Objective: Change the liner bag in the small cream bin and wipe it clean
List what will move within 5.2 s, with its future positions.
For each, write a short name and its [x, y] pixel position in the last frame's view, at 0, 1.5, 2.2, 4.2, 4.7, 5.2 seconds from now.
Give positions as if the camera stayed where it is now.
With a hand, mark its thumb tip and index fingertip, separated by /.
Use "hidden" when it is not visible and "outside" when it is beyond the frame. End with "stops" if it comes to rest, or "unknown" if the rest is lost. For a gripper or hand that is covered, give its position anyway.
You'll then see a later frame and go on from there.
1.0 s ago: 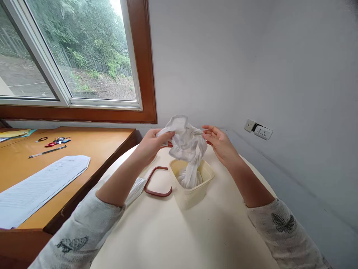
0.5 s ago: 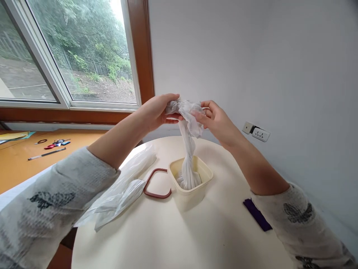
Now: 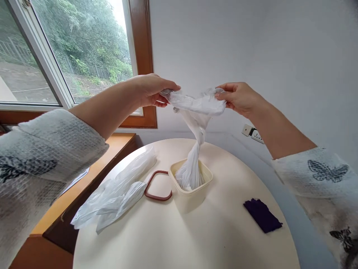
white plastic liner bag: [196, 127] [207, 153] [214, 178] [185, 149] [190, 160] [191, 191]
left hand: [181, 90]/[175, 91] [189, 113]/[192, 104] [209, 157]/[207, 159] unknown
right hand: [215, 97]/[213, 92] [193, 99]/[198, 94] [196, 115]/[202, 116] [214, 133]/[212, 136] [229, 140]/[235, 143] unknown

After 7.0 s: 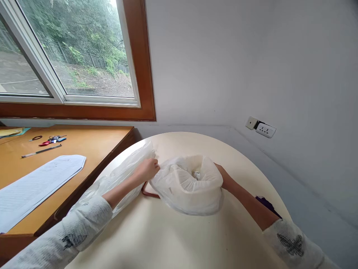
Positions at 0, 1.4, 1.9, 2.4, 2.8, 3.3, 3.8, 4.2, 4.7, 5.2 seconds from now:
white plastic liner bag: [190, 185] [200, 189] [199, 190] [198, 191] [198, 191] [199, 193] stops
small cream bin: [196, 185] [206, 183] [205, 184] [199, 187] stops
left hand: [159, 167]/[154, 171] [210, 196]/[178, 160] [208, 201]/[193, 168] [186, 202]/[188, 172] [179, 162]/[179, 172] [185, 161]/[172, 165] [182, 162]/[170, 166] [177, 166]/[165, 168] [179, 162]/[169, 171] [182, 159]/[173, 165]

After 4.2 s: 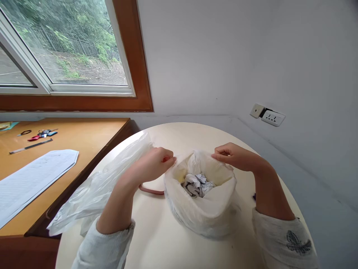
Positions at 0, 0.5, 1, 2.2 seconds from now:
left hand: [176, 160]/[161, 163] [177, 156]/[166, 166] [181, 152]/[170, 159] [188, 168]/[187, 156]
right hand: [213, 156]/[229, 158] [215, 147]/[216, 156] [210, 148]/[219, 154] [202, 153]/[192, 148]

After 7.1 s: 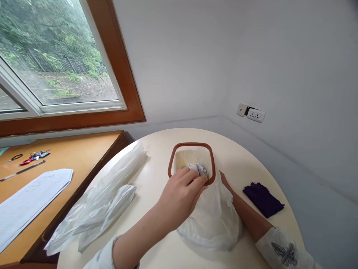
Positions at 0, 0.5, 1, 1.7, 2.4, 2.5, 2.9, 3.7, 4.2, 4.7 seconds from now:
brown bin rim ring: [192, 164] [197, 165] [196, 166] [196, 169] [194, 169] [194, 167] [196, 152] [184, 149] [179, 151] [194, 165]
left hand: [205, 185]/[208, 184] [214, 184]/[213, 185] [212, 186]/[213, 187] [214, 190]/[206, 192] [199, 192]/[198, 192] [196, 188]/[198, 189] [178, 166]/[185, 159] [168, 151]/[162, 137] [163, 153]/[158, 138] [179, 160]/[173, 143]

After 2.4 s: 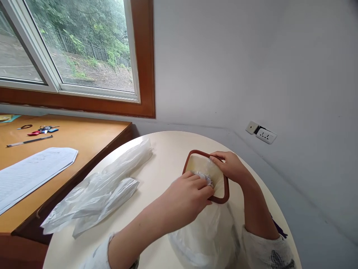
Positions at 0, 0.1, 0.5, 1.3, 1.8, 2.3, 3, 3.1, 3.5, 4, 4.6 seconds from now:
white plastic liner bag: [210, 223] [210, 223] [210, 223] [210, 223] [210, 223] [210, 223] [210, 223] [210, 223] [210, 223] [210, 223] [196, 213]
small cream bin: [205, 200] [205, 200] [205, 200] [205, 200] [205, 200] [205, 200] [205, 200] [205, 200] [205, 200] [205, 200] [197, 197]
brown bin rim ring: [206, 176] [206, 175] [213, 160] [203, 155] [196, 156] [208, 173] [206, 176] [205, 176] [206, 176] [206, 178] [199, 174]
left hand: [212, 202]/[210, 202] [209, 197]/[210, 199] [197, 171]/[205, 165] [186, 153]/[181, 138] [179, 154]/[176, 138] [194, 165]/[188, 146] [187, 173]/[198, 154] [187, 173]/[197, 155] [188, 172]/[195, 155] [191, 173]/[196, 157] [183, 166]/[189, 153]
right hand: [212, 157]/[207, 162] [214, 156]/[209, 160] [229, 153]/[222, 148] [215, 178]/[207, 181] [215, 181]/[207, 174] [227, 199]/[233, 207] [219, 201]/[229, 209] [219, 197]/[226, 207] [222, 171]/[218, 163] [217, 176]/[211, 162] [213, 181]/[208, 164]

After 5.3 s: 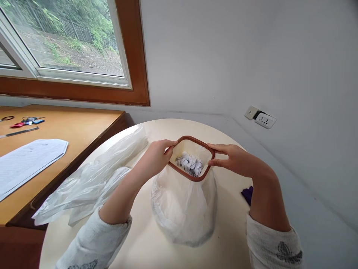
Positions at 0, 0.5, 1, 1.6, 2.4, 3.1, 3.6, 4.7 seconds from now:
white plastic liner bag: [186, 196] [185, 197] [187, 197] [179, 173] [172, 163] [166, 158] stops
small cream bin: [189, 181] [189, 181] [189, 179] [179, 162] [175, 153] [169, 150] stops
brown bin rim ring: [190, 158] [191, 159] [190, 156] [179, 143] [175, 137] [170, 134] stops
purple cloth: [248, 196] [248, 196] [248, 196] [248, 196] [248, 196] [249, 199] [144, 213] [139, 200]
left hand: [174, 148]/[183, 145] [175, 142]/[177, 143] [196, 179]/[193, 183] [182, 155]/[183, 152] [167, 150]/[161, 150] [153, 142]/[152, 134] [131, 173]/[133, 160] outside/[183, 230]
right hand: [208, 161]/[202, 146] [215, 154]/[208, 149] [215, 152]/[207, 151] [207, 150]/[196, 137] [215, 150]/[206, 135] [240, 204]/[239, 187] [133, 239]/[130, 210] [195, 243]/[187, 209]

